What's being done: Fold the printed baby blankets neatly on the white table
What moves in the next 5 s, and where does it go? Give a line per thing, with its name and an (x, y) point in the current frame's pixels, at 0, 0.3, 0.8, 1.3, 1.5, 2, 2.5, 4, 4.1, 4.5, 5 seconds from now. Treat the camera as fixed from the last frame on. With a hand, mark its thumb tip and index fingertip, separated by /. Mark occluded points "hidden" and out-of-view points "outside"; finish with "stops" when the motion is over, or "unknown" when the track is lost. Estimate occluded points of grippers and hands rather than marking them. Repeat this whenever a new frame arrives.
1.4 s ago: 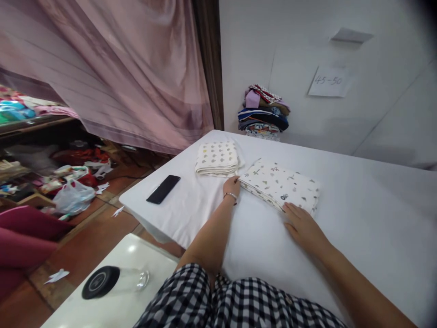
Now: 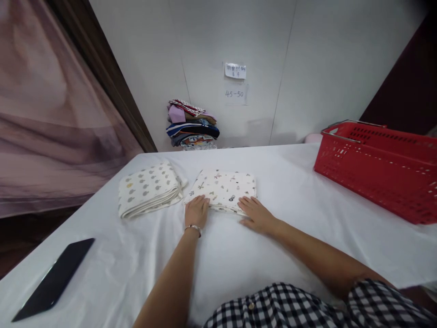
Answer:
white baby blanket with small mixed prints: (224, 190) (224, 193) (225, 193) (240, 195) (234, 195) (237, 193) (239, 193) (240, 199) (240, 196) (240, 194) (233, 195)
left hand: (208, 201)/(209, 200) (194, 199)/(194, 199) (194, 201)/(190, 197) (207, 212)/(205, 214) (211, 206)/(207, 206) (224, 214)/(225, 210) (225, 212)/(226, 210) (198, 195)/(196, 192) (205, 197)/(200, 195) (212, 194)/(208, 202) (205, 196)/(199, 197)
right hand: (241, 222)/(236, 205) (257, 191)/(257, 184) (248, 194)/(253, 182) (264, 191)/(265, 179) (259, 195)/(254, 186) (255, 209)/(247, 206) (246, 210)/(243, 211) (239, 217)/(235, 214) (240, 216)/(235, 214) (241, 216)/(234, 214) (236, 219)/(227, 217)

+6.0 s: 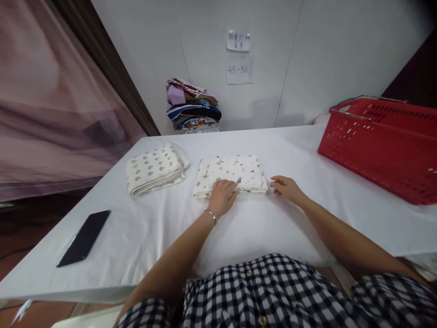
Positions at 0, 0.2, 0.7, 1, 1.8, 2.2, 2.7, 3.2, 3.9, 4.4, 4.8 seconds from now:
left hand: (237, 192)/(239, 187) (258, 191)/(257, 187) (256, 183)/(256, 188) (260, 183)/(259, 188) (261, 185)/(260, 188) (262, 189)/(262, 189) (263, 193)/(263, 188) (262, 187)/(260, 187) (262, 187)/(261, 187) (263, 191)/(260, 191) (261, 194)/(262, 192)
right hand: (272, 184)/(270, 181) (267, 189)/(267, 189) (264, 187)/(267, 191) (264, 185)/(267, 192) (269, 185)/(273, 191) (267, 187)/(269, 191) (267, 186)/(269, 190) (270, 187)/(271, 193) (266, 187)/(271, 192) (268, 184)/(268, 189) (264, 187)/(268, 193)

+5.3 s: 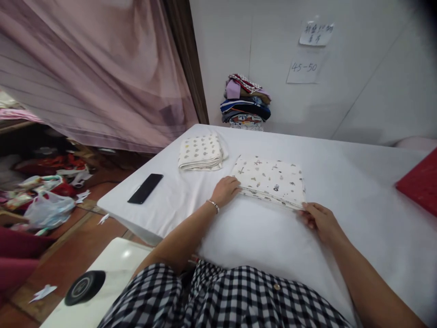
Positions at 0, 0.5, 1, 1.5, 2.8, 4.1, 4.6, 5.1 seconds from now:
white baby blanket with small mixed prints: (268, 179) (266, 180) (268, 180) (266, 178) (265, 179) (271, 188) (276, 192) (283, 184)
left hand: (241, 189)/(241, 186) (227, 186)/(233, 182) (238, 173)/(239, 174) (249, 180)/(245, 171) (241, 169)/(236, 166) (245, 191)/(235, 177) (244, 186)/(235, 172) (251, 157)/(246, 151)
right hand: (302, 203)/(304, 211) (300, 205)/(301, 211) (300, 190)/(302, 194) (276, 187)/(278, 178) (295, 191)/(306, 180) (263, 172)/(264, 164) (279, 174)/(282, 167) (301, 173)/(306, 175)

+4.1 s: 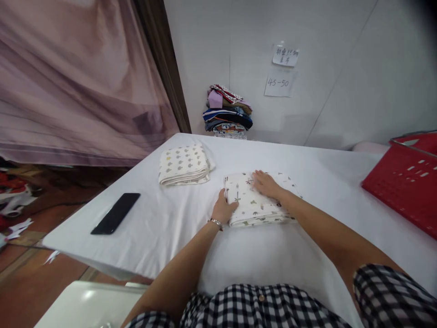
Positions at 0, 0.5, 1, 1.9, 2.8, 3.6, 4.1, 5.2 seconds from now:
white baby blanket with small mixed prints: (261, 198) (267, 201) (272, 192) (271, 191) (274, 193) (269, 197) stops
left hand: (237, 203)/(224, 189) (235, 199)/(224, 184) (239, 168)/(234, 162) unknown
right hand: (252, 182)/(252, 174) (267, 183)/(269, 175) (287, 180)/(292, 181) (250, 206)/(246, 191) (289, 191)/(291, 183) (267, 215)/(262, 200) (265, 211)/(262, 197) (259, 200)/(255, 187)

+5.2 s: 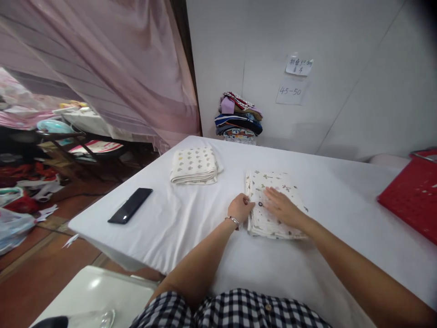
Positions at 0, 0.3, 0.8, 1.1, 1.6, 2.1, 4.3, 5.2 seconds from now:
left hand: (252, 204)/(249, 202) (252, 205)/(249, 203) (251, 205)/(249, 202) (251, 205)/(249, 202) (251, 204)/(249, 202) (251, 203)/(249, 201) (255, 196)/(241, 188) (247, 194)/(235, 186)
right hand: (265, 205)/(261, 191) (253, 180)/(251, 173) (254, 180)/(253, 174) (260, 181)/(260, 174) (275, 188)/(277, 179) (299, 209)/(303, 199) (294, 203)/(299, 196) (287, 201)/(288, 190)

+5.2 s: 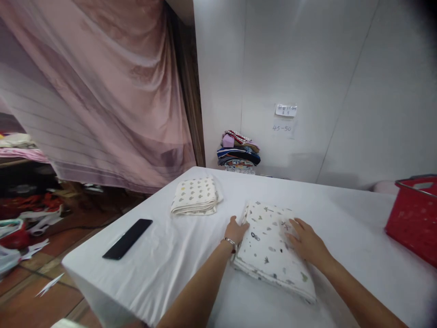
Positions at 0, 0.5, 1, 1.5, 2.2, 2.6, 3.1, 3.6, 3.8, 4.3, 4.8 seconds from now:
left hand: (247, 225)/(235, 217) (245, 227)/(236, 221) (245, 226)/(238, 220) (246, 226)/(238, 219) (246, 224)/(236, 219) (247, 237)/(234, 222) (246, 239)/(234, 225) (247, 240)/(238, 226) (248, 239)/(238, 227) (249, 240)/(240, 227) (248, 240)/(243, 232)
right hand: (289, 233)/(289, 221) (265, 218)/(267, 211) (247, 212)/(249, 204) (246, 250)/(245, 231) (295, 244)/(295, 229) (295, 246)/(300, 230) (289, 254)/(287, 240) (260, 226)/(251, 222) (252, 222)/(243, 222) (250, 222)/(249, 224) (251, 222)/(246, 226)

